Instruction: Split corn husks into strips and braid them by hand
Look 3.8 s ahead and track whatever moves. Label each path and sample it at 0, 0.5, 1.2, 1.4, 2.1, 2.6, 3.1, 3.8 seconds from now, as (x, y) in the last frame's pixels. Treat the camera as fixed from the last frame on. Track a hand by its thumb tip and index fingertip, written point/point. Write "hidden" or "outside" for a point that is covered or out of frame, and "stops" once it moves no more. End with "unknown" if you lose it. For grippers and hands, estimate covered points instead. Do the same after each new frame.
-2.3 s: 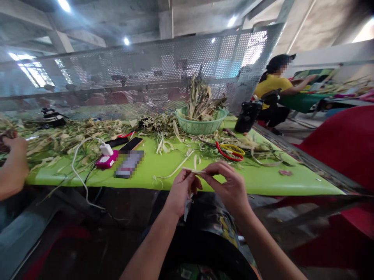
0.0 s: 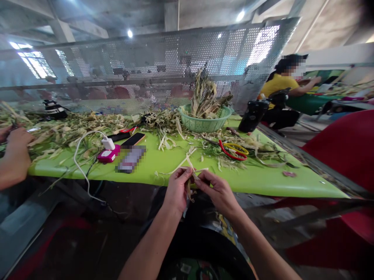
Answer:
pale corn husk strips: (193, 176) (196, 175) (197, 177) (200, 178) (195, 175) (200, 173) (200, 175) (205, 172)
left hand: (193, 169)/(192, 172) (196, 170)/(197, 170) (197, 171)/(196, 173) (201, 173)/(201, 174) (197, 170)/(197, 169) (200, 175)/(202, 174) (201, 175)/(203, 178) (196, 184)/(198, 187)
right hand: (196, 180)/(201, 187) (202, 177)/(204, 183) (207, 177)/(208, 181) (209, 172)/(207, 174) (206, 179)/(201, 175) (205, 171)/(206, 171) (204, 171)/(206, 171) (216, 162)/(219, 164)

